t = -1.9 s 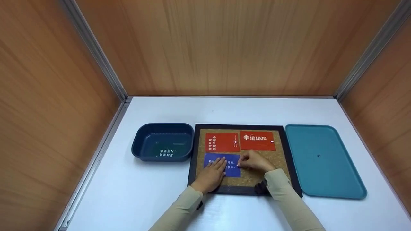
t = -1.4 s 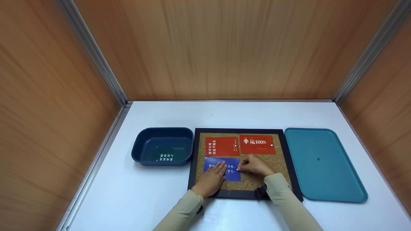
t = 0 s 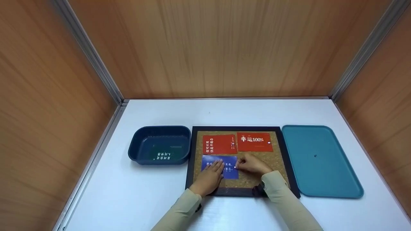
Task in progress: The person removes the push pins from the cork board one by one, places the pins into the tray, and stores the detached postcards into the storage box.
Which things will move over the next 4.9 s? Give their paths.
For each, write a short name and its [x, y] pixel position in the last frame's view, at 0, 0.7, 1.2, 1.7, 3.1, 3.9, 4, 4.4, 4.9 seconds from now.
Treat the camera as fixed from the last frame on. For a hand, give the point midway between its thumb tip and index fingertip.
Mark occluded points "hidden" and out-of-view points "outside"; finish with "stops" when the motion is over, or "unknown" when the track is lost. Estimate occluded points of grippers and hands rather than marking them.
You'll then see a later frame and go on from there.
silver push pin: [235, 167] [235, 167] [235, 167] [236, 167] [243, 161] [259, 153] [262, 152] [275, 151] [288, 154]
right hand: [233, 168] [234, 168] [234, 168] [233, 168] [241, 162] [258, 154] [260, 153] [273, 151] [286, 154]

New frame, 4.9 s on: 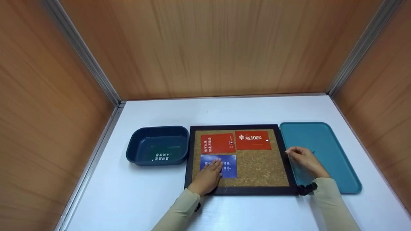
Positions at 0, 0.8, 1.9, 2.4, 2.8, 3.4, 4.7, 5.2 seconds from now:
silver push pin: [286, 151] [300, 156] [310, 158] [312, 158] stops
right hand: [284, 152] [298, 155] [309, 158] [311, 158] [312, 158] [312, 158] [314, 155] [310, 144]

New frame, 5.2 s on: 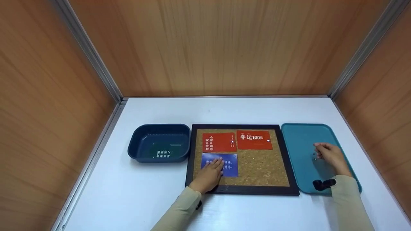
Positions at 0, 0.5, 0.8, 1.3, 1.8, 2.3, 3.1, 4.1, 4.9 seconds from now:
right hand: [312, 145] [300, 138] [292, 136] [276, 138] [262, 140] [251, 144] [242, 151] [239, 153] [238, 153]

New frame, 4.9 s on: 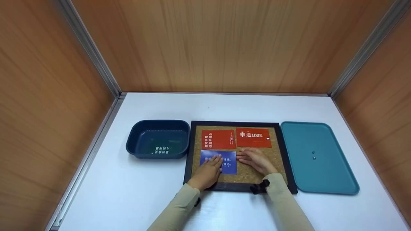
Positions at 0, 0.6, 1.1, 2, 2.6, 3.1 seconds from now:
right hand: [237, 151] [237, 151] [233, 152] [231, 159] [231, 159] unknown

